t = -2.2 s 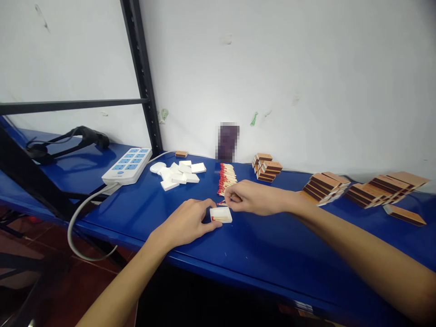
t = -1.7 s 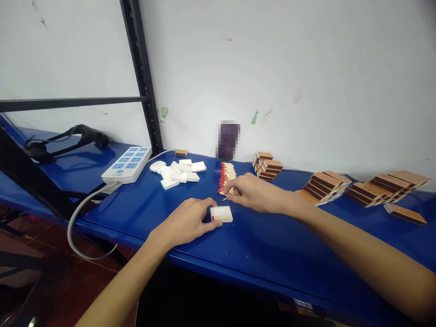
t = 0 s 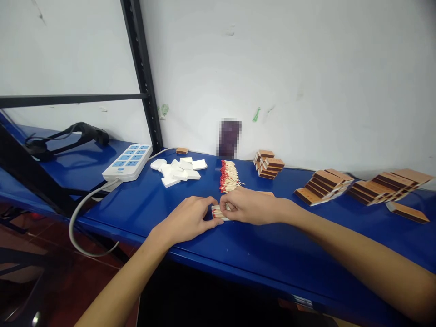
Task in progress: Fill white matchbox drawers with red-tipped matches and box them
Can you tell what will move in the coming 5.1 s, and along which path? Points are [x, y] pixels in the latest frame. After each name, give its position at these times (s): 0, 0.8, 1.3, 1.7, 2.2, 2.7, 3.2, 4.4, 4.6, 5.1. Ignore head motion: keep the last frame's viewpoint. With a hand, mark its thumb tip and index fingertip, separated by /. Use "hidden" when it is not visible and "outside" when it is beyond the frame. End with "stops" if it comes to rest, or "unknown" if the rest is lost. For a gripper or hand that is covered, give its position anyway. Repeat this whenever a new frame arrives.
red-tipped match: hidden [230, 203] [228, 202] [231, 202] [227, 202] [220, 213] hidden hidden hidden hidden
left hand: [225, 220]/[214, 216] [223, 219]/[219, 209] [222, 218]/[222, 209] [219, 216]/[219, 203] [222, 221]/[217, 210] [221, 223]/[215, 213] [223, 223]/[218, 211] stops
right hand: [232, 214]/[233, 218] [235, 201]/[229, 206] [234, 201]/[235, 203] [232, 194]/[233, 197] [236, 204]/[237, 207] [232, 216]/[234, 219] [234, 194]/[232, 196] [242, 193]/[242, 196] [244, 193]/[244, 196] [236, 195]/[238, 199]

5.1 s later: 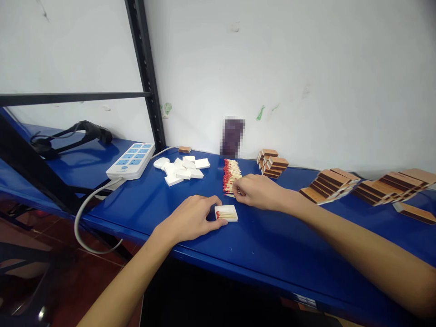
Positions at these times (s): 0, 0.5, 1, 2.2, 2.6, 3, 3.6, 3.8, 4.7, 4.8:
red-tipped match: [231, 195] [225, 212] hidden hidden hidden hidden hidden hidden hidden hidden
red-tipped match: hidden hidden hidden [230, 192] [230, 193] [233, 201] hidden hidden hidden hidden
right hand: [240, 194]/[242, 198] [237, 214]/[240, 217] [241, 191]/[239, 191] [234, 191]/[238, 193] [232, 191]/[234, 193] [236, 204]/[239, 204] [239, 192]/[236, 191] [239, 193]/[238, 193] [245, 203]/[247, 205] [245, 207]/[247, 209]

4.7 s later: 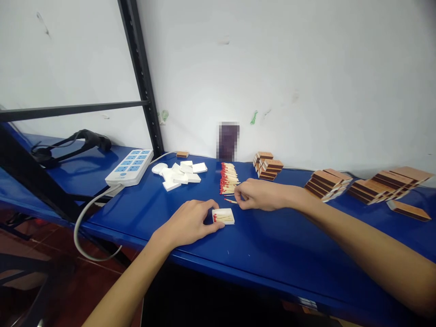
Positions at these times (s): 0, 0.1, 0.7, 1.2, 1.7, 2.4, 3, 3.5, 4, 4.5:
red-tipped match: [232, 202] [229, 205] [221, 213] hidden hidden hidden hidden hidden hidden hidden
red-tipped match: hidden hidden hidden hidden [226, 194] [229, 198] [228, 203] [220, 215] hidden hidden
right hand: [241, 205]/[243, 208] [241, 209]/[243, 212] [227, 217]/[229, 220] [236, 192]/[236, 195] [231, 194]/[232, 197] [232, 198]/[235, 201] [236, 203]/[236, 206] [225, 215]/[228, 220] [237, 194]/[237, 197] [239, 202]/[241, 205]

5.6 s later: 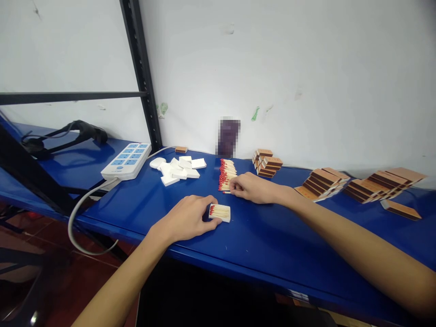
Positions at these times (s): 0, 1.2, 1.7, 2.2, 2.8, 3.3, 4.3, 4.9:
red-tipped match: hidden hidden hidden hidden [227, 197] [228, 199] [220, 210] hidden
right hand: [233, 192]/[236, 197] [247, 185]/[246, 186] [234, 187]/[235, 191] [233, 192]/[235, 196] [237, 194]/[240, 197] [243, 194]/[245, 198] [230, 216]/[231, 219] [232, 195]/[233, 199]

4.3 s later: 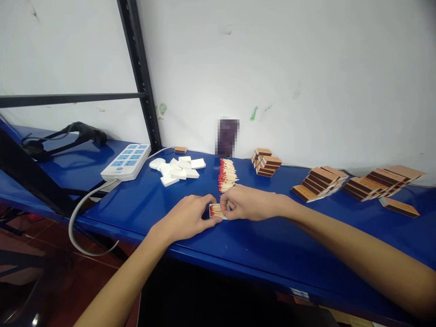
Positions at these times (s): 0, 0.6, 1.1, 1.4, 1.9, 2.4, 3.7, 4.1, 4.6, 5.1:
red-tipped match: hidden hidden hidden hidden hidden hidden hidden [224, 197] [224, 220] [224, 221]
right hand: [230, 215]/[231, 218] [231, 195]/[233, 199] [232, 192]/[232, 194] [233, 195]/[235, 199] [233, 202]/[236, 206] [236, 198]/[239, 203] [230, 190]/[227, 193] [232, 197]/[233, 201] [229, 196]/[231, 197] [233, 221]/[226, 223]

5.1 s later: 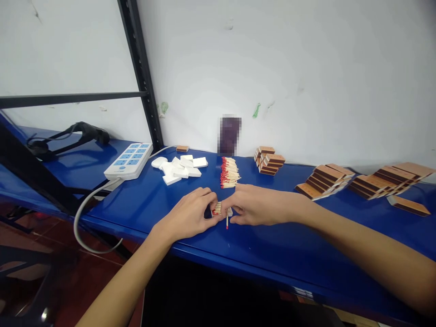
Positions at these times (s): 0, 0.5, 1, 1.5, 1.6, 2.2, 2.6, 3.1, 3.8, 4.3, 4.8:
red-tipped match: hidden hidden hidden hidden [231, 189] [220, 203] [220, 203] [221, 205] hidden hidden hidden
left hand: [224, 215]/[213, 214] [223, 216]/[217, 207] [223, 215]/[222, 207] [223, 215]/[222, 206] [223, 215]/[220, 203] [223, 215]/[219, 202] [223, 214]/[218, 203] [223, 215]/[218, 204] [222, 214]/[219, 205] [223, 214]/[218, 206] [222, 215]/[219, 202]
right hand: [236, 220]/[229, 221] [228, 200]/[228, 202] [233, 186]/[233, 190] [237, 191]/[239, 195] [238, 192]/[240, 196] [230, 206]/[232, 209] [231, 207]/[232, 211] [230, 205]/[231, 210] [238, 187]/[235, 187] [236, 183]/[230, 184] [236, 187]/[233, 187]

